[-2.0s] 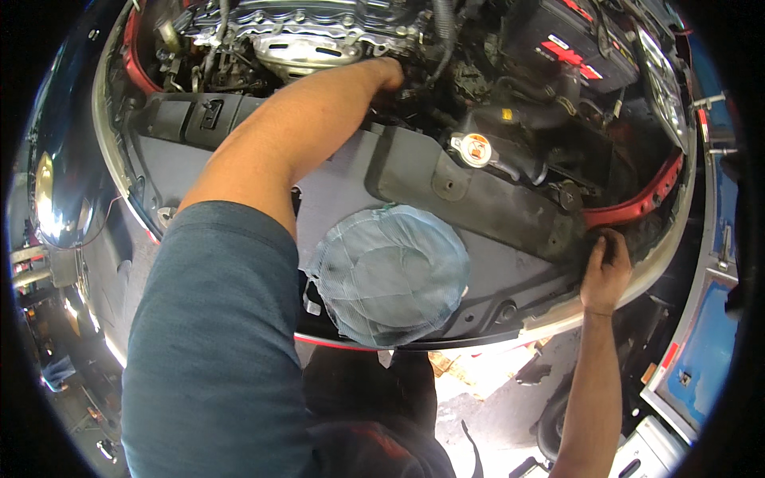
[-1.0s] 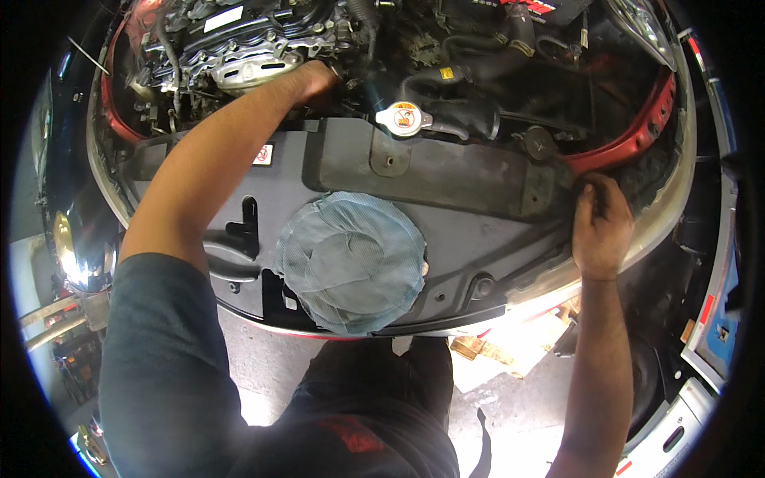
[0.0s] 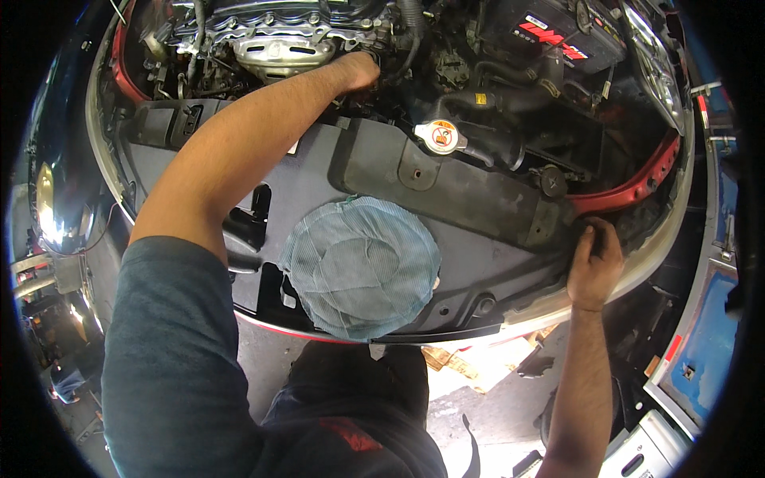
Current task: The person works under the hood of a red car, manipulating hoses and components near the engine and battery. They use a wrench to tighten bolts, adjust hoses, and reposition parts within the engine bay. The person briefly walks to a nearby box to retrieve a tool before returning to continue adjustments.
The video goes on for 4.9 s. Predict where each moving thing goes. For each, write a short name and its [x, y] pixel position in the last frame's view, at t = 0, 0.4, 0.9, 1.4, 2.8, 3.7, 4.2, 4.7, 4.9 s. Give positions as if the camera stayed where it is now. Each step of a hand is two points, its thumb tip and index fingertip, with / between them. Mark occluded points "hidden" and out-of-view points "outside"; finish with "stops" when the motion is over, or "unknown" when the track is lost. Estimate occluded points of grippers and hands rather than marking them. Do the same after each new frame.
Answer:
short dark rubber hose: hidden hidden hidden hidden [349, 72] [323, 54] [348, 52] [383, 63] [381, 59]
left hand: [361, 84]/[359, 79] [363, 87]/[361, 83] [373, 87]/[373, 85] [374, 91]/[373, 92] [345, 89]/[336, 87] [308, 80]/[311, 72] [343, 68]/[340, 57] [379, 74]/[370, 78] [380, 71]/[374, 75]
right hand: [591, 229]/[591, 221] [592, 230]/[592, 221] [592, 230]/[593, 223] [592, 231]/[593, 223] [593, 234]/[592, 228] [605, 234]/[603, 233] [595, 228]/[594, 228] [607, 248]/[603, 240] [616, 261]/[616, 249]

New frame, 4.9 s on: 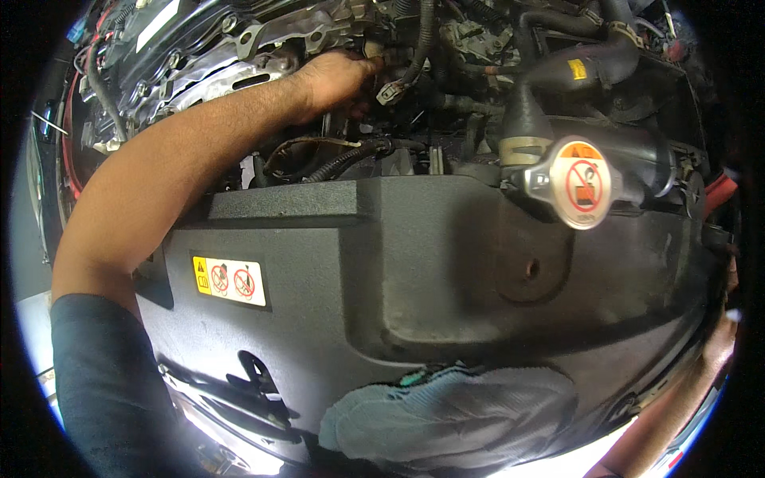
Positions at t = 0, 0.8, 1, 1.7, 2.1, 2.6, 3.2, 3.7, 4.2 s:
short dark rubber hose: [375, 55] [384, 59] [384, 62] [395, 67] [400, 73] [405, 77] [403, 74] [402, 71] [409, 73]
left hand: [380, 73]/[374, 81] [390, 56]/[375, 74] [390, 64]/[374, 79] [368, 81]/[389, 51] [378, 88]/[392, 60] [379, 95]/[397, 69] [377, 84]/[401, 59] [376, 84]/[396, 61] [385, 82]/[400, 65]
right hand: [732, 264]/[727, 244] [731, 273]/[735, 249] [733, 272]/[736, 257] [735, 272]/[730, 256] [731, 267]/[726, 259] [727, 258]/[719, 253] stops

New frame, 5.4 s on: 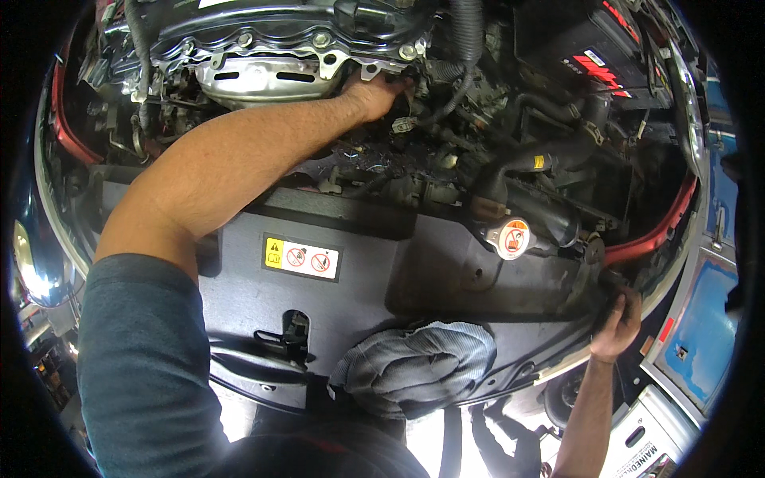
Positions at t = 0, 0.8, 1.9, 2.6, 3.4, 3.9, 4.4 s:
short dark rubber hose: [409, 92] [408, 93] [412, 89] [409, 95] [401, 94] [377, 107] [357, 105]
left hand: [394, 94]/[407, 86] [382, 99]/[404, 84] [379, 93]/[411, 72] [376, 94]/[410, 82] [395, 88]/[390, 69] [382, 120]/[363, 100] [356, 87]/[336, 86]

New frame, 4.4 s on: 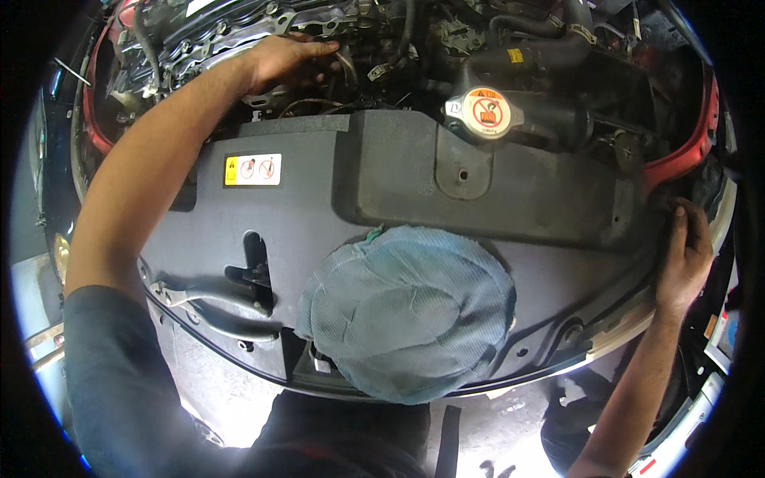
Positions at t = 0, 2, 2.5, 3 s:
left hand: [338, 47]/[329, 57] [250, 91]/[260, 82] unknown
right hand: [682, 211]/[679, 203] [673, 204]/[673, 193] [613, 148]/[618, 140] [601, 159]/[609, 153]

